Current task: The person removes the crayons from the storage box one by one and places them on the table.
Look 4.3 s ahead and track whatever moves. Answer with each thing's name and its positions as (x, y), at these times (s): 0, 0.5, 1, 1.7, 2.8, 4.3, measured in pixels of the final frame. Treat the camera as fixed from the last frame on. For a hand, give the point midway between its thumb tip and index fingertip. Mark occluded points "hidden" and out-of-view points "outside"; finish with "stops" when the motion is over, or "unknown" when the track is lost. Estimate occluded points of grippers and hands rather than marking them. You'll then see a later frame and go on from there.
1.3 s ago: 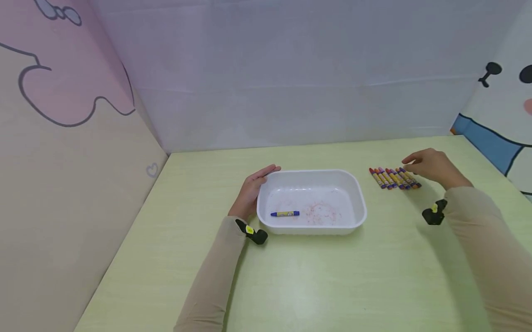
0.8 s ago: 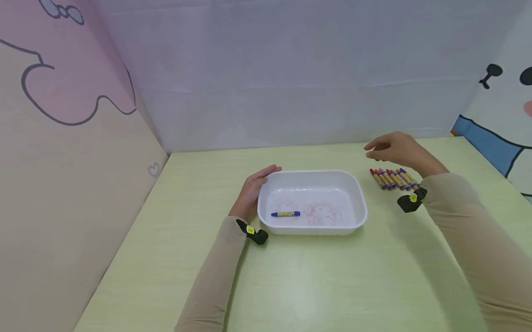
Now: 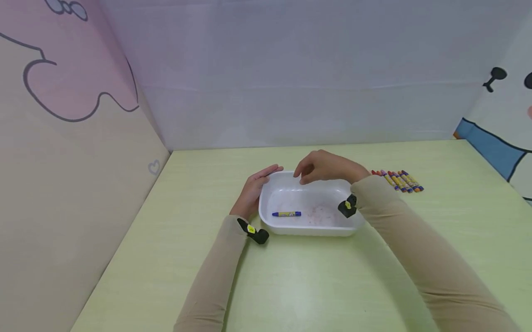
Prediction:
blue crayon: (287, 214) (287, 214) (287, 214) (286, 214) (300, 190) hidden
right hand: (297, 181) (289, 201) (289, 211) (289, 215) (303, 192) unknown

